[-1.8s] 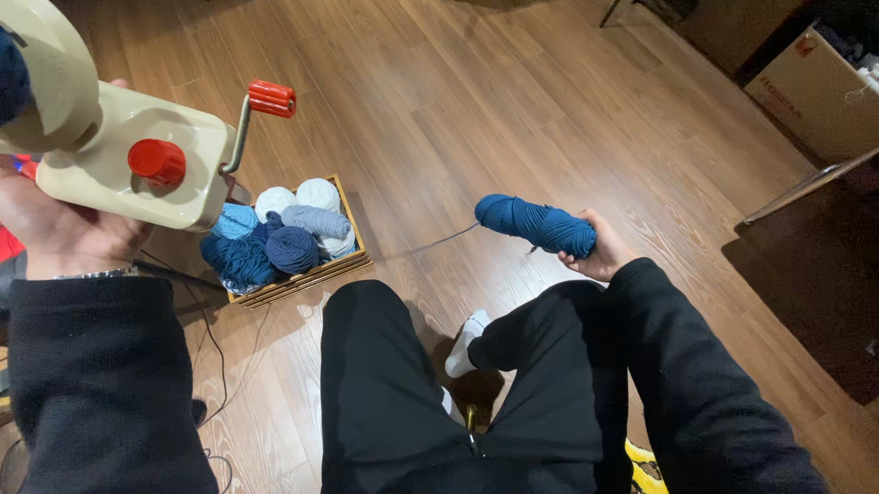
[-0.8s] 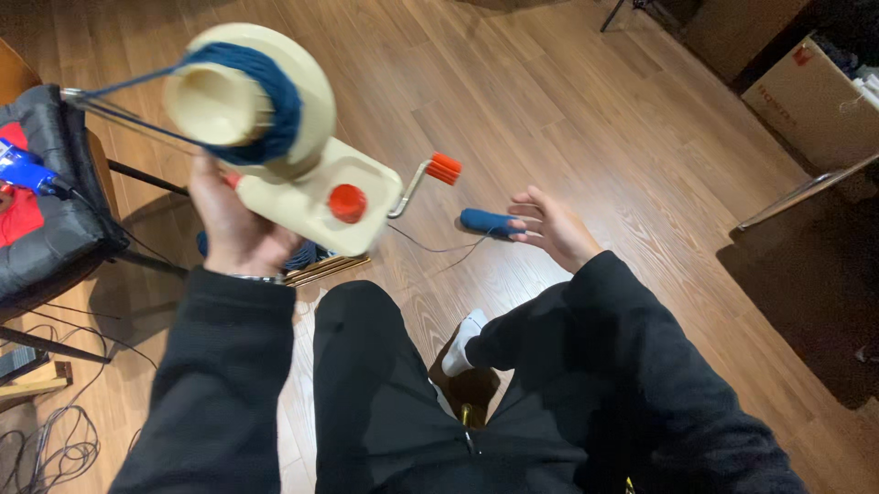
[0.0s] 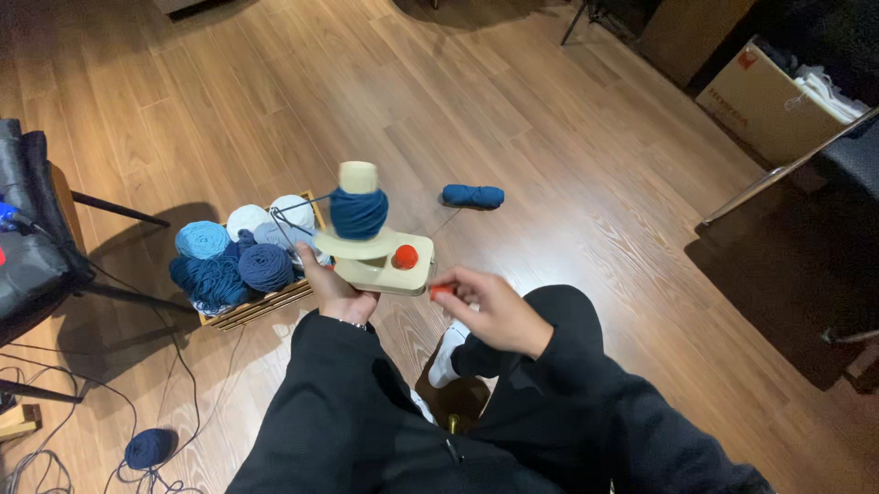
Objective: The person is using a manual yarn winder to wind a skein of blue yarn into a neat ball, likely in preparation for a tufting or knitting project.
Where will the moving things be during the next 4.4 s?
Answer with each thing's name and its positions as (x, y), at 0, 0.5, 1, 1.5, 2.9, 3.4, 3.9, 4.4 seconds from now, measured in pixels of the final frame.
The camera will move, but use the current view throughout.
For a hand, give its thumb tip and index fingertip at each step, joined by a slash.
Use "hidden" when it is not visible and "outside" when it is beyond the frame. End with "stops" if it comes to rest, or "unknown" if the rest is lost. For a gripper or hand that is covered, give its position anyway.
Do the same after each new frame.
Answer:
cream yarn winder with red crank: (371, 250) (387, 261) (394, 255) (415, 254) (458, 249) (456, 246) (437, 244) (454, 245)
left hand: (302, 244)/(363, 232) (317, 249)/(375, 238) (337, 269)/(386, 255) (343, 240)/(391, 236) (466, 320)/(437, 244) (441, 305)/(425, 254) (423, 303)/(408, 258) (425, 304)/(419, 254)
right hand: (437, 299)/(428, 287) (453, 318)/(454, 307) (475, 267)/(479, 255) (479, 268)/(465, 261) (478, 266)/(488, 286) (501, 243)/(493, 266) (494, 256)/(492, 266) (470, 293)/(464, 251)

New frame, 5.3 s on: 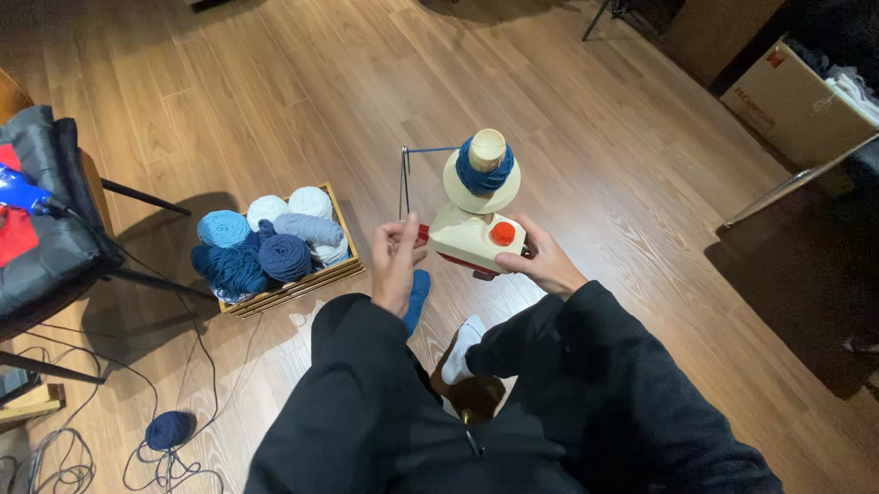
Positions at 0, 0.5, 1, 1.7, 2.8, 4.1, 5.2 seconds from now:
cream yarn winder with red crank: (478, 209) (445, 216) (425, 231) (413, 229) (454, 273) (374, 330) (297, 308)
blue yarn skein: (415, 299) (415, 299) (415, 299) (415, 299) (415, 299) (415, 299) (442, 293)
left hand: (419, 227)/(406, 238) (399, 217)/(423, 206) (394, 235)/(410, 227) (383, 229)/(393, 217) (412, 223)/(434, 231) (383, 260)/(453, 274) (301, 251)/(367, 235)
right hand: (491, 263)/(493, 227) (490, 255)/(478, 244) (499, 244)/(495, 264) (454, 313)/(460, 332) (430, 287)/(434, 256) (468, 156)/(478, 200) (473, 321)/(465, 271)

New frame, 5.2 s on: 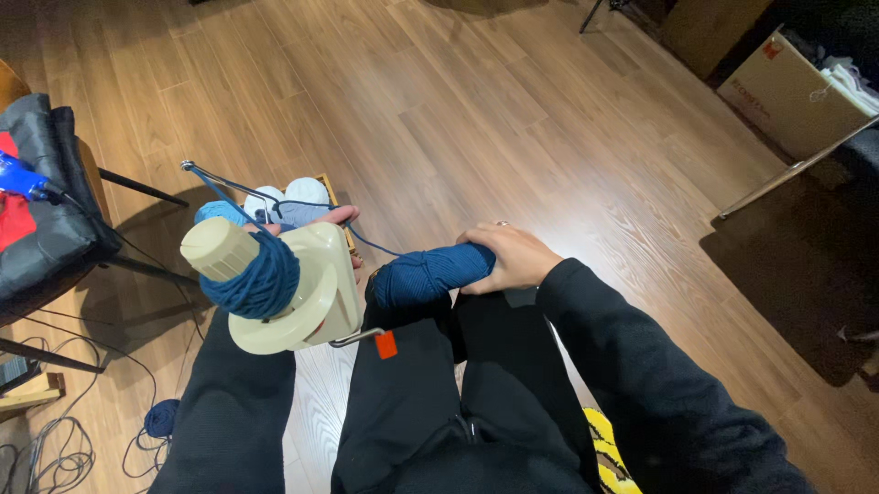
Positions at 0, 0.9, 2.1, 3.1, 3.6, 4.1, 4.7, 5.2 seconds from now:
cream yarn winder with red crank: (288, 288) (308, 301) (379, 339) (377, 340) (366, 343) (370, 346) (355, 346) (356, 330)
blue yarn skein: (431, 273) (472, 264) (470, 305) (480, 307) (464, 297) (457, 291) (457, 281) (487, 275)
left hand: (291, 232)/(358, 218) (298, 238)/(374, 218) (361, 293)/(415, 280) (365, 291)/(408, 273) (349, 292)/(401, 268) (354, 288)/(407, 277) (337, 293)/(400, 282) (328, 284)/(387, 257)
right hand: (463, 303)/(455, 255) (471, 258)/(473, 254) (461, 279)/(447, 282) (431, 284)/(411, 271) (428, 282)/(401, 263) (425, 277)/(396, 252) (450, 310)/(435, 263) (461, 262)/(451, 271)

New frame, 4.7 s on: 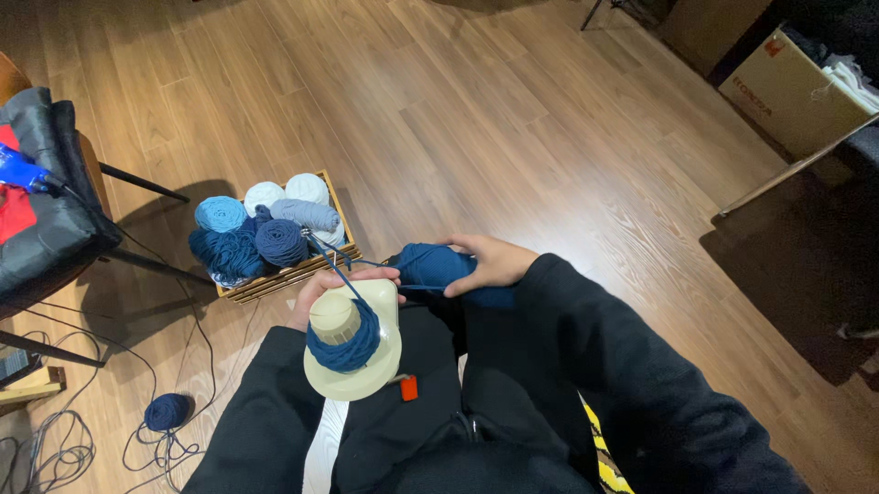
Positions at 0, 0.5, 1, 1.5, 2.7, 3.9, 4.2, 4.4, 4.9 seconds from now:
cream yarn winder with red crank: (353, 338) (354, 321) (326, 290) (379, 317) (325, 287) (455, 338) (447, 337) stops
blue yarn skein: (456, 274) (486, 269) (495, 270) (484, 260) (539, 240) (538, 221) (522, 227) (513, 226) (527, 245)
left hand: (336, 286)/(399, 275) (327, 277)/(386, 250) (307, 247)/(329, 210) (357, 269)/(415, 245) (293, 250)/(339, 238) (432, 297)/(444, 274) (415, 245)/(422, 214) (471, 235)/(459, 184) (437, 215)/(439, 182)
right hand: (449, 303)/(435, 257) (460, 255)/(450, 265) (481, 264)/(467, 262) (463, 253)/(454, 245) (509, 203)/(513, 213) (545, 197)/(519, 197) (523, 213)/(504, 191) (508, 209)/(494, 197) (517, 203)/(502, 249)

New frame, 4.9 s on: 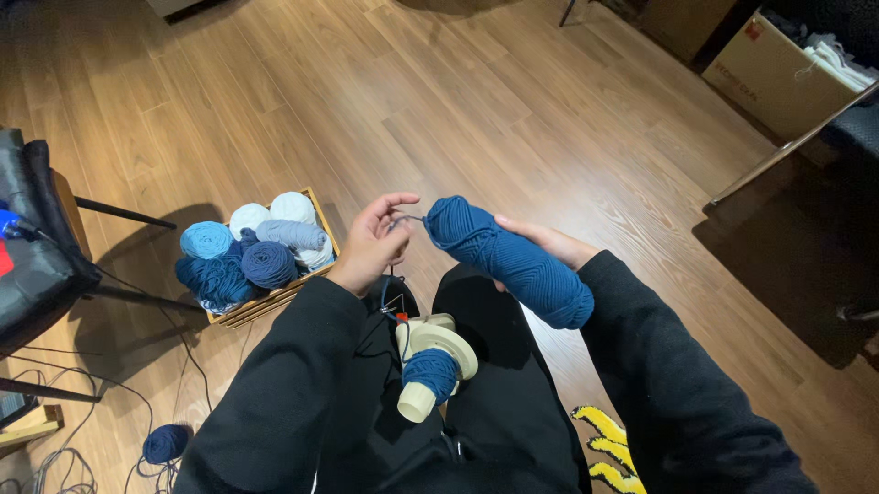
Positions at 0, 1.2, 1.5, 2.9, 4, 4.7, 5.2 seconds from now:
blue yarn skein: (508, 261) (457, 272) (458, 271) (461, 280) (463, 270) stops
left hand: (415, 236)/(415, 202) (429, 269)/(428, 241) (430, 256)/(427, 253) (423, 256)/(412, 275) (421, 227)/(442, 268) (431, 258)/(420, 225) (417, 234)/(421, 240)
right hand: (493, 220)/(483, 267) (476, 226)/(471, 223) (471, 266)/(458, 233) (466, 262)/(482, 273) (439, 254)/(454, 267) (442, 201)/(461, 227) (440, 256)/(442, 207)

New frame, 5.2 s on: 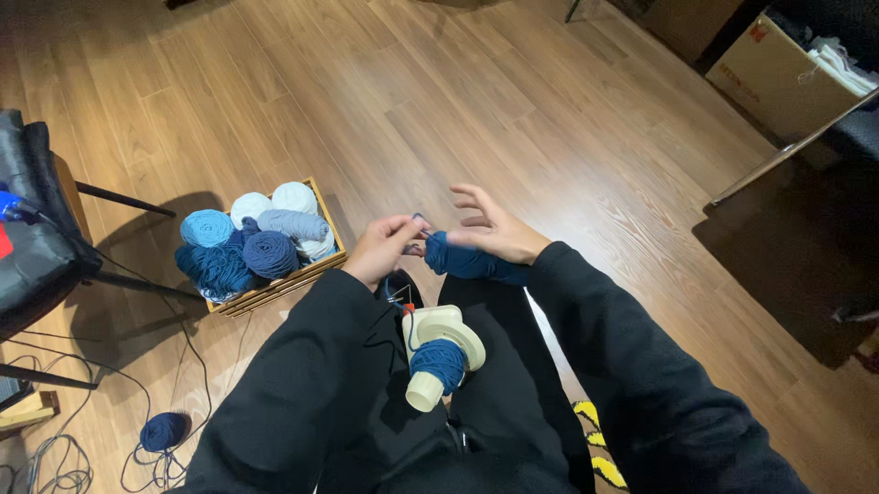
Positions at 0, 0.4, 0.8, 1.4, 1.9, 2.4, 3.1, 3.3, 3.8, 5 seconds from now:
blue yarn skein: (475, 259) (500, 251) (547, 217) (607, 208) (601, 189) (511, 148) (541, 138) (559, 175) (520, 181) (433, 264)
left hand: (425, 224)/(429, 230) (375, 212)/(381, 216) (397, 274)/(397, 262) (284, 232)/(294, 237) (299, 248)/(287, 267) (457, 211)/(441, 174) (388, 231)/(384, 234) (300, 227)/(299, 228) (356, 214)/(354, 211) (427, 304)/(430, 306)
right hand: (450, 246)/(452, 198) (484, 274)/(468, 224) (549, 202)/(523, 199) (623, 183)/(604, 190) (622, 169)/(589, 166) (513, 140)/(532, 114) (563, 96)/(571, 120) (568, 130)/(540, 150) (514, 149)/(499, 162) (475, 334)/(444, 311)

